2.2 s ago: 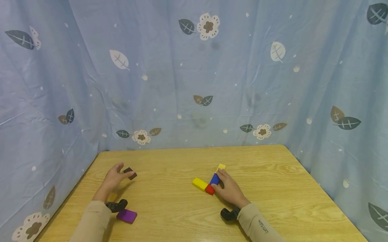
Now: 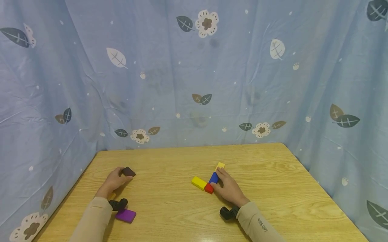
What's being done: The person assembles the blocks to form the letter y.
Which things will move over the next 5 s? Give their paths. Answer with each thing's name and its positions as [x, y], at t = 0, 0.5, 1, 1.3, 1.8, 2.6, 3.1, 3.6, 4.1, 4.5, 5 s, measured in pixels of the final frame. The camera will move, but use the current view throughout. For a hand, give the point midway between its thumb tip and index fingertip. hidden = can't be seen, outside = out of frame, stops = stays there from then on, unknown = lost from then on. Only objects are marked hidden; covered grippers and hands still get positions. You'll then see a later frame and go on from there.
dark brown block: [129, 172] [127, 172] [127, 172] [129, 169] [139, 167] [154, 165] [160, 163] [163, 162] [167, 161] [174, 163] [178, 164]
left hand: [127, 173] [125, 172] [125, 172] [127, 169] [138, 167] [152, 166] [158, 163] [162, 162] [166, 161] [173, 162] [177, 164]

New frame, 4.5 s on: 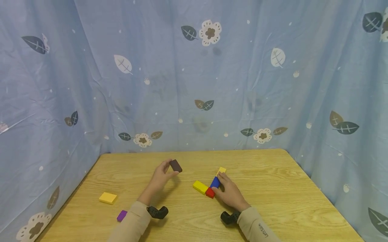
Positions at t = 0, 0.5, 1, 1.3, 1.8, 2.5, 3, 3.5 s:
dark brown block: [176, 166] [180, 167] [182, 169] [184, 171] [186, 172] [188, 175] stops
left hand: [175, 165] [179, 167] [181, 170] [183, 170] [186, 172] [188, 174] stops

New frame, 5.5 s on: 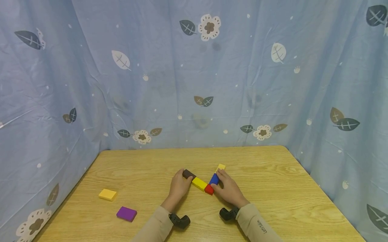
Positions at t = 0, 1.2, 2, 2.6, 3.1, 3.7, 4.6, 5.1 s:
left hand: [188, 174] [184, 176] [165, 182] [132, 198] [121, 206] [124, 212] [123, 212] [124, 208]

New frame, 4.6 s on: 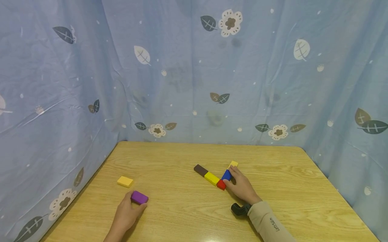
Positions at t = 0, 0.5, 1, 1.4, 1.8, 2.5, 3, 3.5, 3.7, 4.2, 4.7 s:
purple block: [139, 198] [141, 196] [150, 191] [156, 190] [164, 184] [180, 178] [190, 177] [200, 179] [204, 182] [211, 192] [214, 198]
left hand: [139, 199] [140, 196] [149, 192] [155, 191] [164, 184] [180, 179] [190, 176] [201, 179] [206, 182] [214, 192] [217, 198]

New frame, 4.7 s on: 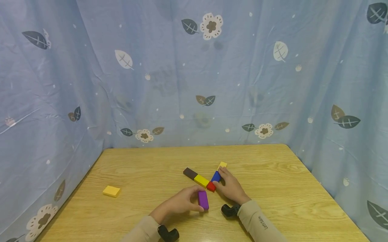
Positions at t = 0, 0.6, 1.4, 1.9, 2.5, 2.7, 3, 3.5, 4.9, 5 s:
left hand: [206, 201] [208, 202] [209, 202] [209, 200] [208, 197] [208, 196] [208, 198] [192, 195] [112, 185] [111, 185]

